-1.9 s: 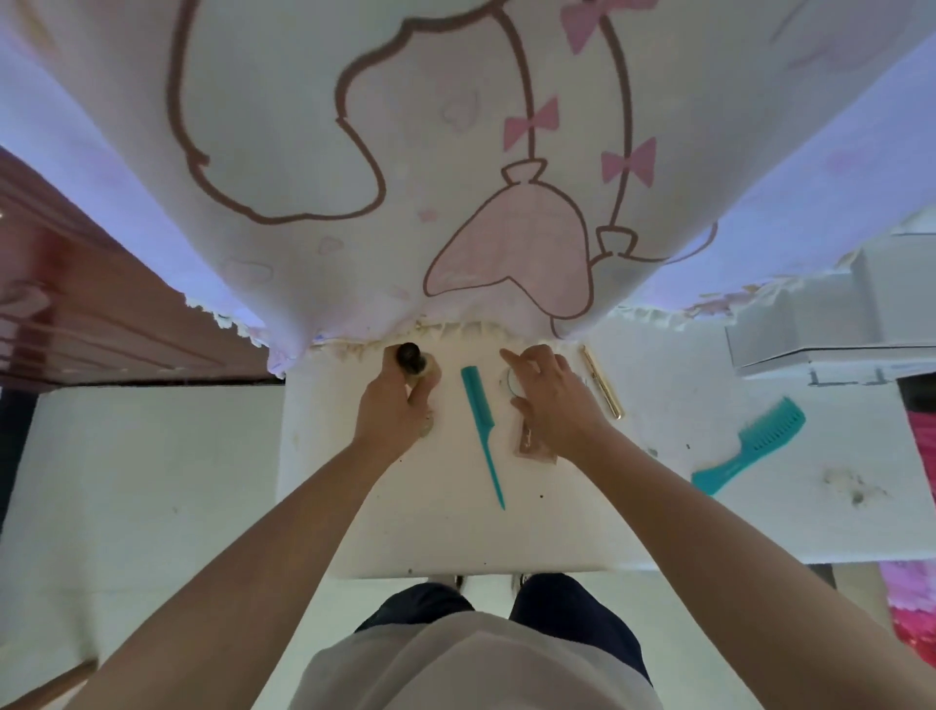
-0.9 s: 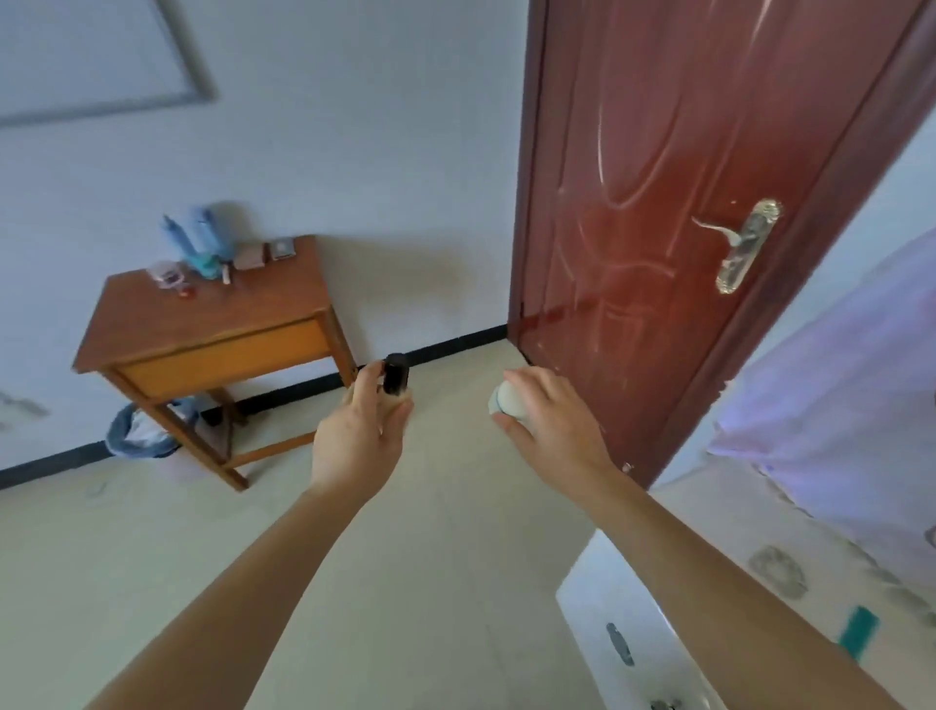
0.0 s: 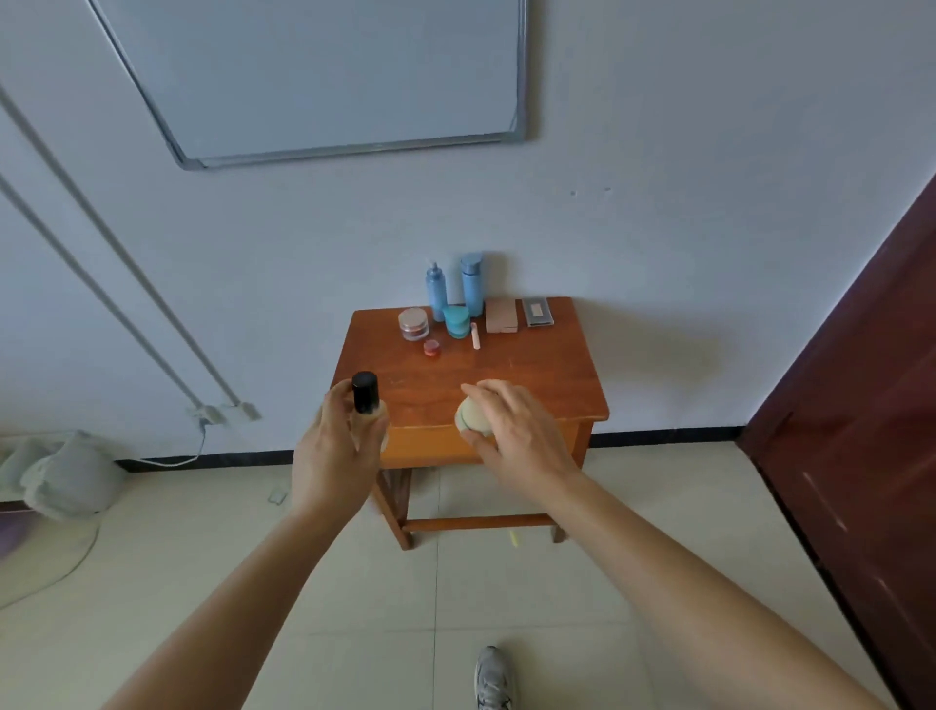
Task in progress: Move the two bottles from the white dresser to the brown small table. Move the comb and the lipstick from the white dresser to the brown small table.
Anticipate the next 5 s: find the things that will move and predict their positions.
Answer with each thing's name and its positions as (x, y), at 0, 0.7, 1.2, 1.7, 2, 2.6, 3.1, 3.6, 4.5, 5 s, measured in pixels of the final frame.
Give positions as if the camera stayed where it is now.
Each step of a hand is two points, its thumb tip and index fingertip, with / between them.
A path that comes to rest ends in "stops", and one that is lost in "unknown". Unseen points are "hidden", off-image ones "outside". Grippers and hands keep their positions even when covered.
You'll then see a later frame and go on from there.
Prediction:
foundation bottle with black cap: (366, 410) (348, 272) (369, 298) (388, 309) stops
small white-lidded jar: (472, 417) (431, 289) (443, 327) (452, 348) (449, 339) stops
left hand: (382, 408)/(360, 386) (354, 262)/(346, 260) (373, 288)/(364, 287) (394, 302)/(385, 297) (389, 287)/(377, 274) (430, 220)/(432, 194) (622, 273)/(650, 212) outside unknown
right hand: (467, 430)/(468, 385) (422, 293)/(425, 265) (431, 323)/(441, 312) (442, 344)/(450, 331) (440, 326)/(449, 321) (480, 263)/(512, 248) (729, 398)/(836, 371) unknown

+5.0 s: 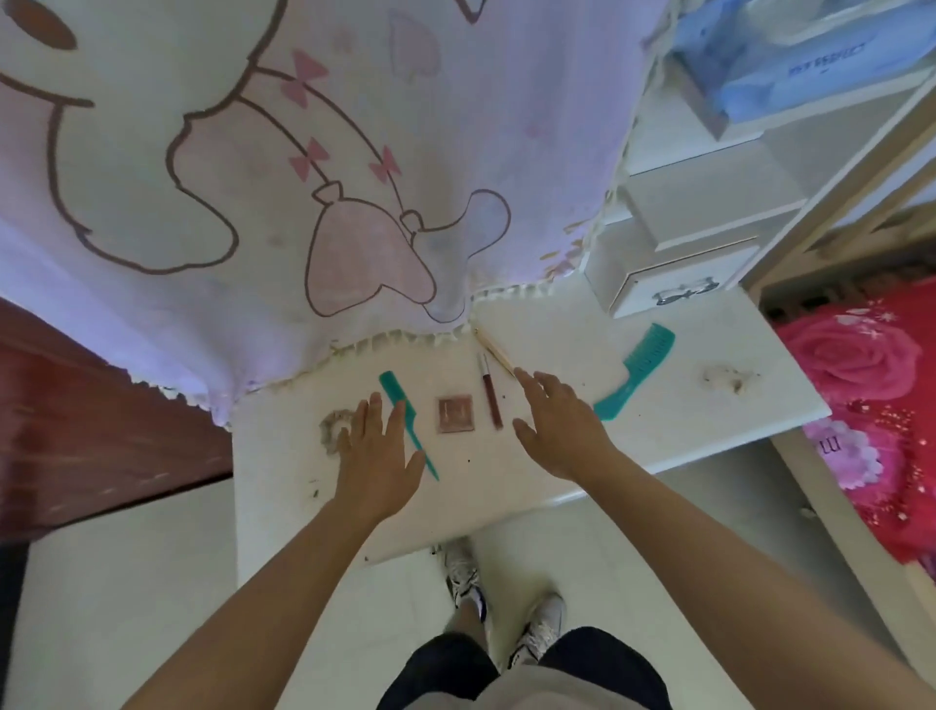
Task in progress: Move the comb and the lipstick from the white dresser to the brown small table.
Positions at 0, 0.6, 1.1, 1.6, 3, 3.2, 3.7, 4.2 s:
teal rat-tail comb: (407, 419) (403, 390) (377, 377) (181, 615) hidden hidden outside outside
dark red lipstick with white cap: (490, 392) (485, 377) (476, 353) (338, 451) hidden hidden outside outside
left hand: (420, 446)/(397, 397) (402, 412)/(402, 373) (372, 416)/(378, 356) (197, 649)/(212, 581) unknown
right hand: (515, 417)/(521, 365) (496, 409)/(489, 400) (497, 385)/(479, 366) (388, 496)/(353, 480) unknown

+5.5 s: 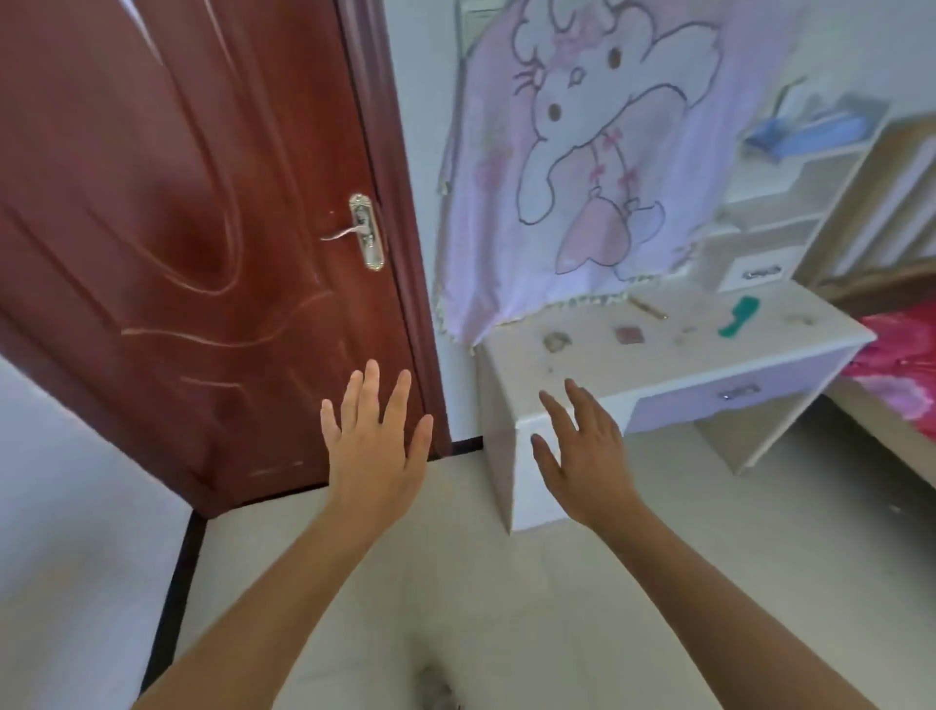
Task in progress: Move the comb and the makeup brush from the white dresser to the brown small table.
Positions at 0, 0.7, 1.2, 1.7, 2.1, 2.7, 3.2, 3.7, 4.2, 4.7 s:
teal wide-tooth comb: (740, 315) (740, 315) (740, 315) (740, 315) (733, 319) (720, 322) (679, 260) (580, 376) outside outside
gold makeup brush: (646, 307) (646, 307) (646, 307) (646, 307) (642, 293) (662, 280) (644, 275) (612, 499) outside outside
left hand: (423, 422)/(403, 383) (695, 258)/(685, 236) (720, 246)/(699, 235) (665, 290)/(638, 284) (655, 306)/(642, 287) (664, 293)/(650, 274) (652, 304)/(631, 274) (630, 548)/(600, 512) outside outside
right hand: (539, 440)/(550, 402) (774, 297)/(791, 277) (781, 272)/(790, 261) (743, 295)/(750, 289) (729, 315)/(725, 314) (728, 321)/(730, 323) (689, 264)/(681, 267) (589, 381)/(567, 379) outside outside

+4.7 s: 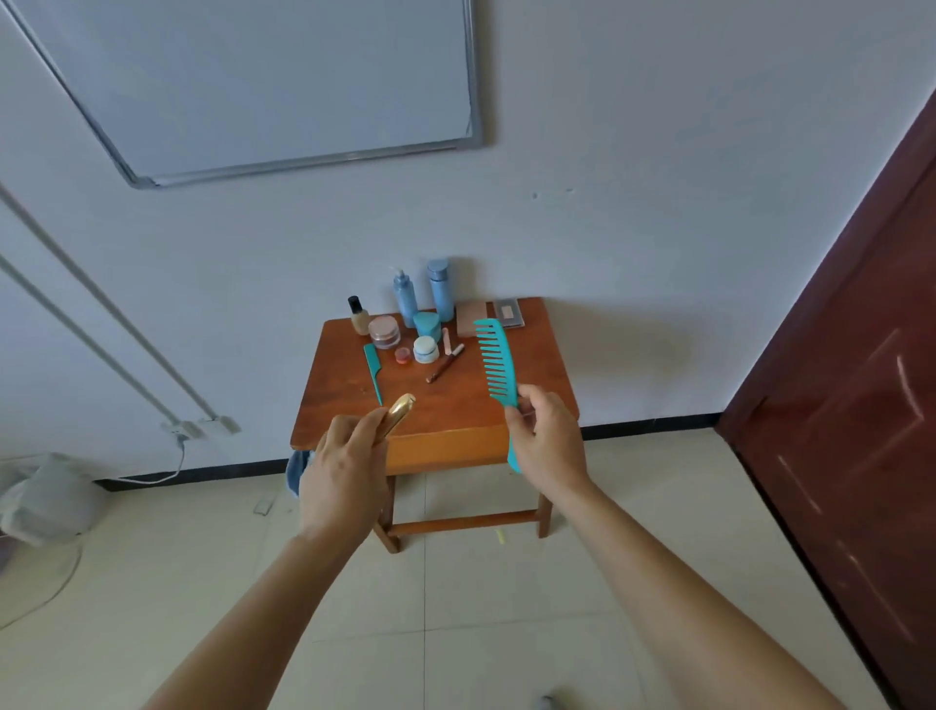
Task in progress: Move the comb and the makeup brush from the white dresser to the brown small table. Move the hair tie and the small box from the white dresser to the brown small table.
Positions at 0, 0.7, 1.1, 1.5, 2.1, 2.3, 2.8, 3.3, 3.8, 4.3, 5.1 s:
teal wide-tooth comb: (503, 389) (440, 352) (464, 374) (474, 372) stops
gold makeup brush: (393, 417) (369, 357) (399, 383) (410, 377) stops
left hand: (381, 437)/(382, 410) (370, 364)/(368, 354) (403, 380)/(396, 380) (416, 376)/(403, 374) (395, 293)/(392, 281) (430, 290)/(430, 273) (701, 395)/(734, 342) unknown
right hand: (506, 403)/(509, 384) (436, 355)/(444, 344) (463, 371)/(468, 366) (470, 372)/(485, 358) (481, 296)/(500, 282) (514, 314)/(542, 297) (919, 629)/outside unknown

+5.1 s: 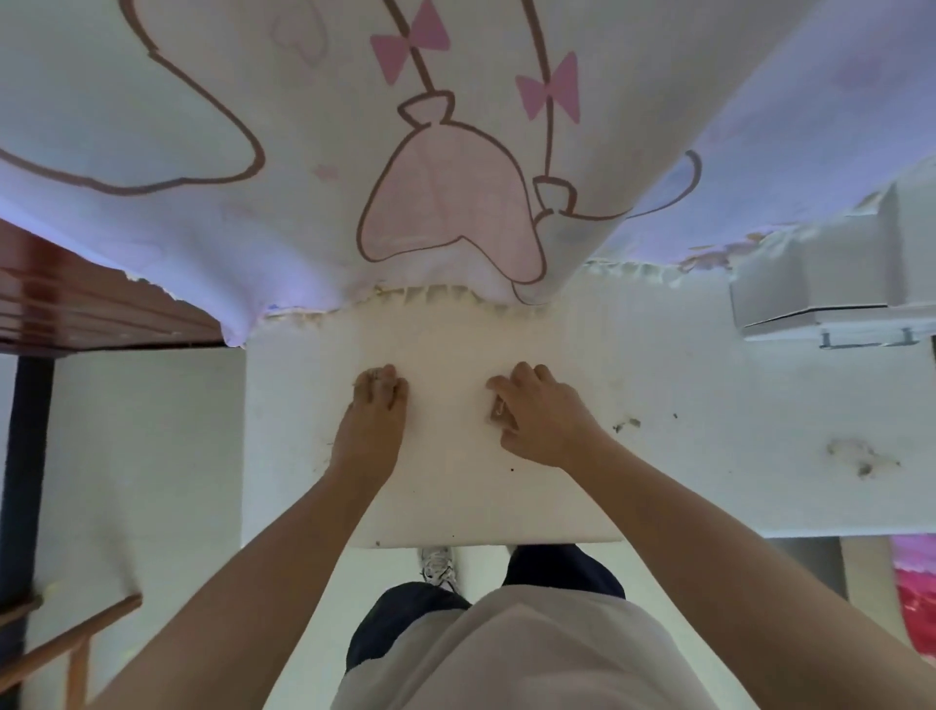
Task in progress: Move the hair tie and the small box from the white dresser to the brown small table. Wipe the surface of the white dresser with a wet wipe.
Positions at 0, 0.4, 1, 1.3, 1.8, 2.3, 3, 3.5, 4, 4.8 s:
beige scrunchie hair tie: (377, 386) (228, 503) outside outside outside outside outside outside outside hidden
small clear pink square box: (502, 410) (456, 361) outside outside outside outside outside outside outside hidden
left hand: (381, 420)/(395, 375) (297, 404)/(326, 355) outside outside outside outside outside outside unknown
right hand: (509, 429)/(497, 386) (458, 389)/(448, 328) (28, 655)/outside outside outside outside outside outside unknown

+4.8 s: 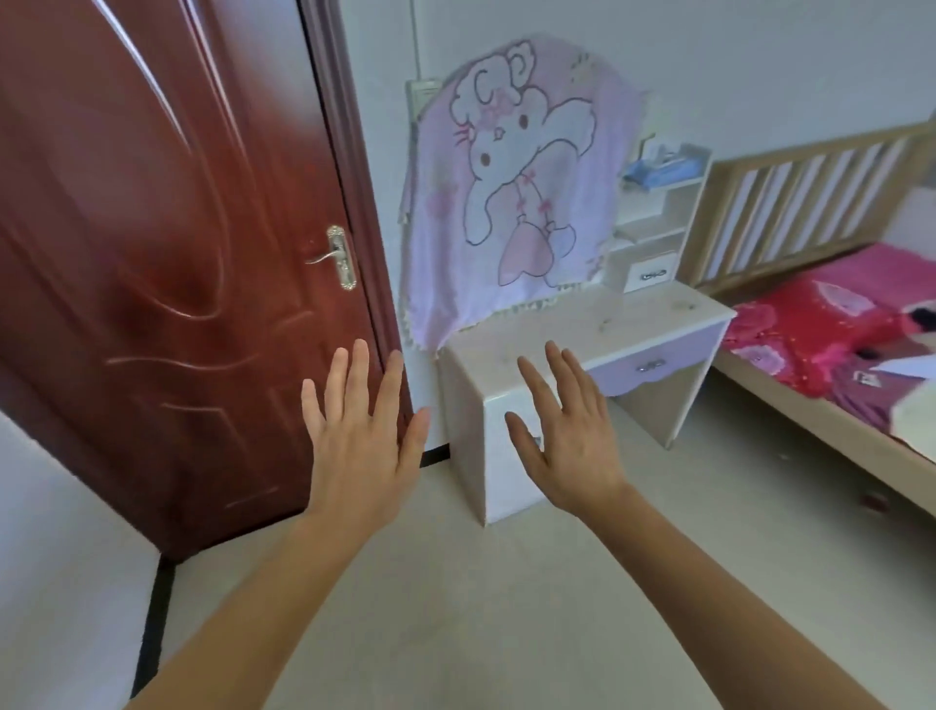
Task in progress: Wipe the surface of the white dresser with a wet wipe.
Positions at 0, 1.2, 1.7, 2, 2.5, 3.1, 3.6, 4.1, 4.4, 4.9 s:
white wet wipe: hidden (664, 153) (664, 153) (664, 153) (664, 153) (664, 153) (664, 153) (664, 153) (666, 158) (688, 130)
left hand: (418, 408)/(391, 361) (663, 185)/(652, 164) (687, 174)/(671, 159) (679, 161)/(661, 151) (666, 167)/(645, 162) (656, 162)/(644, 158) (655, 163)/(650, 153) (654, 165)/(646, 156) stops
right hand: (516, 414)/(528, 362) (725, 202)/(736, 180) (724, 172)/(729, 156) (699, 161)/(691, 153) (677, 158)/(663, 165) (672, 160)/(663, 164) (666, 160)/(662, 163) (668, 158)/(665, 160) (664, 156)/(661, 160) (685, 118)/(685, 120)

